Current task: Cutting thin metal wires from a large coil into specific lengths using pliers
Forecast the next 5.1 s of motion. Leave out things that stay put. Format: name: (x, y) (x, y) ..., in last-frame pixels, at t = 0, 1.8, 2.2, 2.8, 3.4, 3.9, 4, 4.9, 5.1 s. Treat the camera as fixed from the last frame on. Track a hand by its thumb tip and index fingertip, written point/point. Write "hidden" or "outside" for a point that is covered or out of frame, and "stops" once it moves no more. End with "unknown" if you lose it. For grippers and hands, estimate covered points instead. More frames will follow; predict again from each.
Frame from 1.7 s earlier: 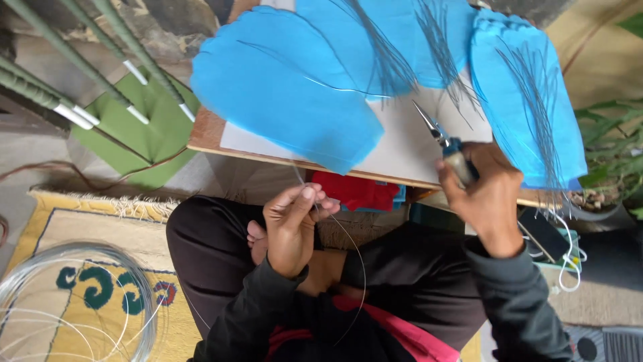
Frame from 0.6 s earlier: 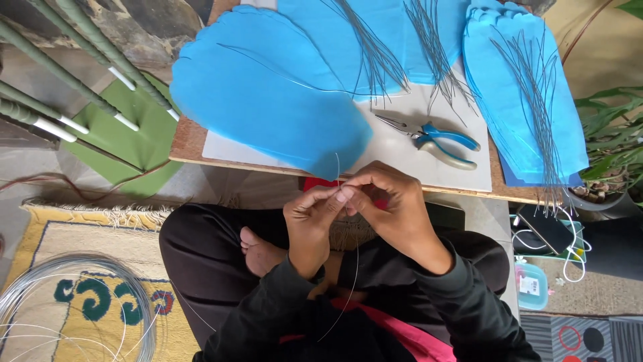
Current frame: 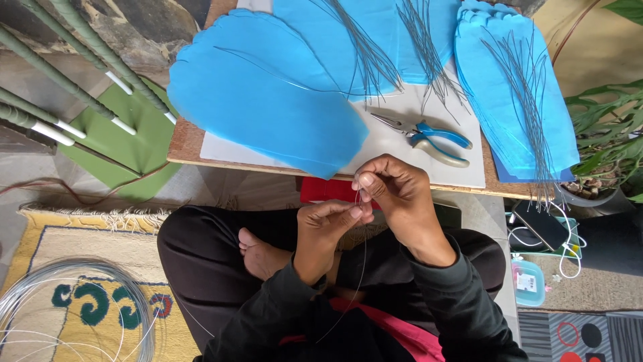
blue and cream needle-nose pliers: (418, 135) (418, 135) (418, 135) (418, 135) (430, 161) (326, 211) (327, 202) (344, 124) (345, 107)
thin silver wire piece: (357, 201) (373, 191) (350, 191) (294, 78) (267, 125) (266, 152) (266, 156) (253, 138) (253, 119)
thin silver wire piece: (365, 251) (382, 191) (361, 192) (292, 81) (271, 128) (270, 155) (271, 158) (234, 159) (232, 139)
left hand: (362, 209)/(362, 209) (336, 277)/(343, 273) (341, 274)/(333, 277) (315, 96)/(310, 96) (288, 120)/(291, 123) (286, 140)/(291, 143) (289, 144)/(294, 146) (299, 97)/(305, 102) (299, 81)/(304, 86)

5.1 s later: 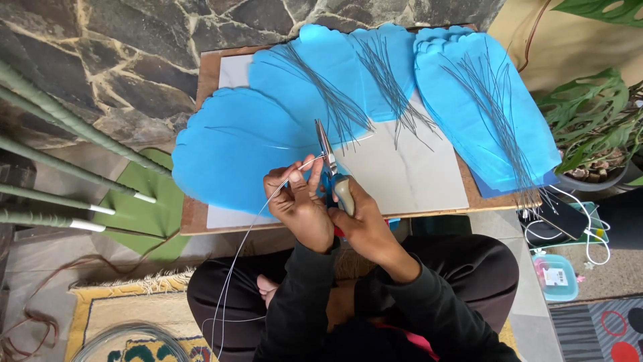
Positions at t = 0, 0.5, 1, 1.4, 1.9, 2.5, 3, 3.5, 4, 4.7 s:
blue and cream needle-nose pliers: (335, 175) (330, 168) (324, 163) (324, 169) (319, 167) (312, 169) (305, 168) (309, 172) (313, 176) (313, 177)
thin silver wire piece: (261, 209) (260, 201) (259, 208) (251, 232) (256, 212) (269, 243) (237, 194) (243, 235) (238, 208) (239, 212)
thin silver wire piece: (248, 229) (247, 223) (249, 228) (244, 247) (252, 227) (268, 264) (224, 212) (240, 255) (226, 225) (230, 234)
left hand: (291, 170)/(296, 173) (289, 161)/(294, 164) (287, 162)/(292, 165) (287, 165)/(291, 167) (279, 159)/(283, 162) (280, 158)/(287, 161) (267, 159)/(272, 163) (269, 169)/(270, 170) stops
right hand: (331, 211)/(331, 206) (325, 198)/(325, 191) (315, 178)/(320, 190) (317, 179)/(323, 190) (313, 174)/(319, 191) (312, 184)/(316, 179) (307, 185)/(306, 195) (309, 189)/(316, 183) (308, 196)/(303, 193) (305, 197)/(308, 203)

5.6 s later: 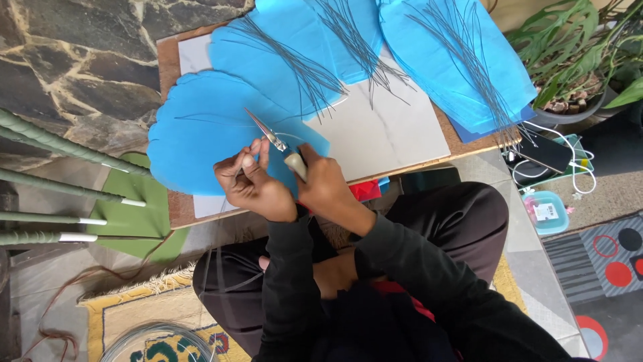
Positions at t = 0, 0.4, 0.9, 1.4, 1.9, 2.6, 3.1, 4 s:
blue and cream needle-nose pliers: (286, 152) (287, 156) (296, 150) (333, 171) (342, 174) (345, 172) (344, 172) (308, 263)
thin silver wire piece: (221, 206) (202, 183) (215, 167) (262, 152) (250, 138) (257, 132) (254, 130) (302, 289)
thin silver wire piece: (218, 221) (191, 198) (211, 174) (254, 138) (227, 114) (243, 115) (249, 131) (249, 131)
long silver wire strand: hidden hidden (306, 221) (325, 243) (330, 243) (331, 252) (328, 255) (334, 320)
left hand: (240, 154)/(244, 155) (233, 150)/(235, 152) (228, 149)/(230, 152) (294, 163)/(284, 152) (288, 164)/(291, 164) (225, 93)/(213, 102) (195, 93)/(200, 99) (306, 237)/(310, 226)
right hand: (292, 171)/(295, 158) (293, 173)/(295, 160) (293, 164)/(293, 172) (333, 187)/(328, 192) (342, 189)/(337, 194) (344, 193)/(341, 190) (342, 195)/(341, 195) (315, 285)/(310, 283)

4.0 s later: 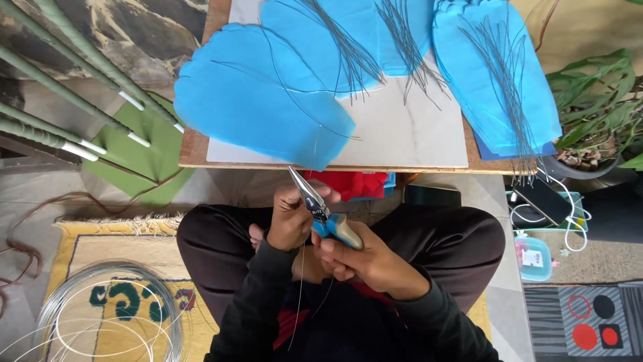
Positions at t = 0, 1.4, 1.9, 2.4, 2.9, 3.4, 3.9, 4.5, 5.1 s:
blue and cream needle-nose pliers: (325, 218) (414, 130) stops
thin silver wire piece: (303, 251) (309, 241) (321, 250) (324, 246) (325, 243) (328, 236) (327, 227) (319, 208) (349, 188)
long silver wire strand: (330, 287) (336, 242) (344, 244) (344, 246) (345, 243) (346, 241) (347, 241) (361, 235) (365, 209)
left hand: (320, 203)/(327, 193) (323, 191)/(334, 201) (345, 203)/(346, 213) (352, 204)/(352, 214) (353, 203)/(354, 212) (354, 201)/(355, 209) (354, 199)/(353, 208) (319, 186)/(325, 175) (341, 198)/(357, 193)
right hand: (323, 246)/(316, 244) (410, 146)/(408, 119) (348, 194)/(339, 200) (350, 200)/(346, 200) (353, 200)/(351, 198) (352, 196)/(351, 191) (356, 185)/(344, 185) (379, 170)/(372, 169) (379, 154)/(374, 142)

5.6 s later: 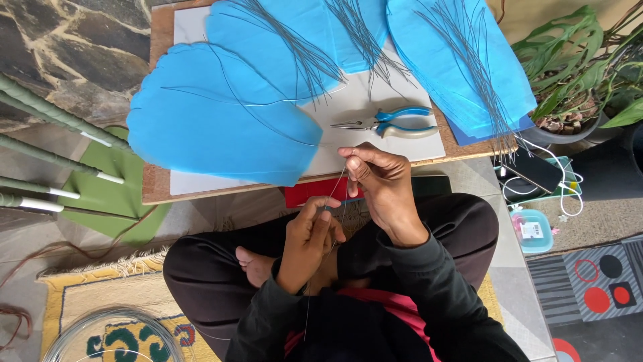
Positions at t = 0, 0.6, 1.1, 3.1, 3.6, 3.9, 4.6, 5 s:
thin silver wire piece: (328, 201) (338, 202) (338, 190) (348, 112) (305, 70) (210, 58) (138, 146) (139, 156)
long silver wire strand: (345, 206) (351, 192) (343, 183) (354, 89) (309, 79) (232, 74) (172, 144) (169, 153)
left hand: (322, 213)/(337, 202) (338, 203)/(352, 193) (333, 201)/(350, 196) (348, 155)/(359, 155) (319, 98)/(328, 97) (285, 114)/(297, 115) (270, 148)/(284, 154) (247, 148)/(259, 150)
right hand: (349, 157)/(341, 148) (361, 130)/(351, 132) (358, 108)/(354, 96) unknown

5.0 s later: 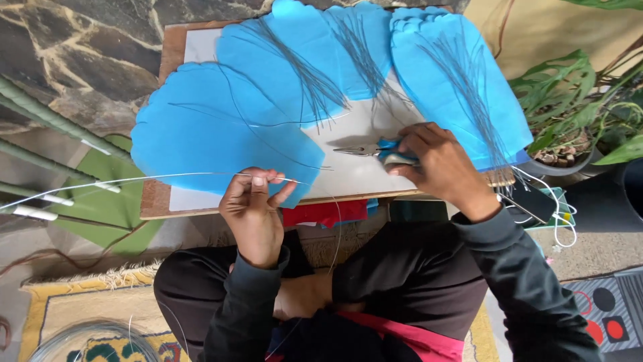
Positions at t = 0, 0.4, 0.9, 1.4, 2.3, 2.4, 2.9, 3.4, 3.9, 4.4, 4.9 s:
blue and cream needle-nose pliers: (386, 152) (394, 156) (312, 242) (282, 234) (291, 229) (292, 231) (300, 235) (308, 236) (305, 237) (314, 238) (283, 270)
thin silver wire piece: (151, 177) (140, 198) (128, 232) (137, 248) (169, 245) (174, 244) (175, 241) (171, 230) (153, 204) (156, 182) (218, 218)
long silver wire strand: (181, 175) (170, 191) (159, 220) (148, 248) (174, 247) (178, 246) (187, 233) (193, 223) (155, 195) (169, 214) (233, 223)
left hand: (257, 172)/(269, 175) (242, 181)/(252, 181) (239, 203)/(243, 203) (231, 215)/(241, 214) (239, 220)/(246, 220) (238, 221)/(244, 222) (241, 220)/(245, 221) (246, 220)/(248, 221) (239, 209)/(246, 217) (258, 214)/(270, 222) (273, 327)/(286, 245)
right hand: (389, 171)/(403, 151) (398, 176)/(398, 170) (321, 281)/(320, 272) (279, 261)/(285, 258) (284, 252)/(291, 243) (283, 252)/(297, 237) (287, 246)/(293, 247) (290, 242)/(301, 256) (292, 245)/(301, 255) (307, 250)/(301, 261) (292, 294)/(257, 284)

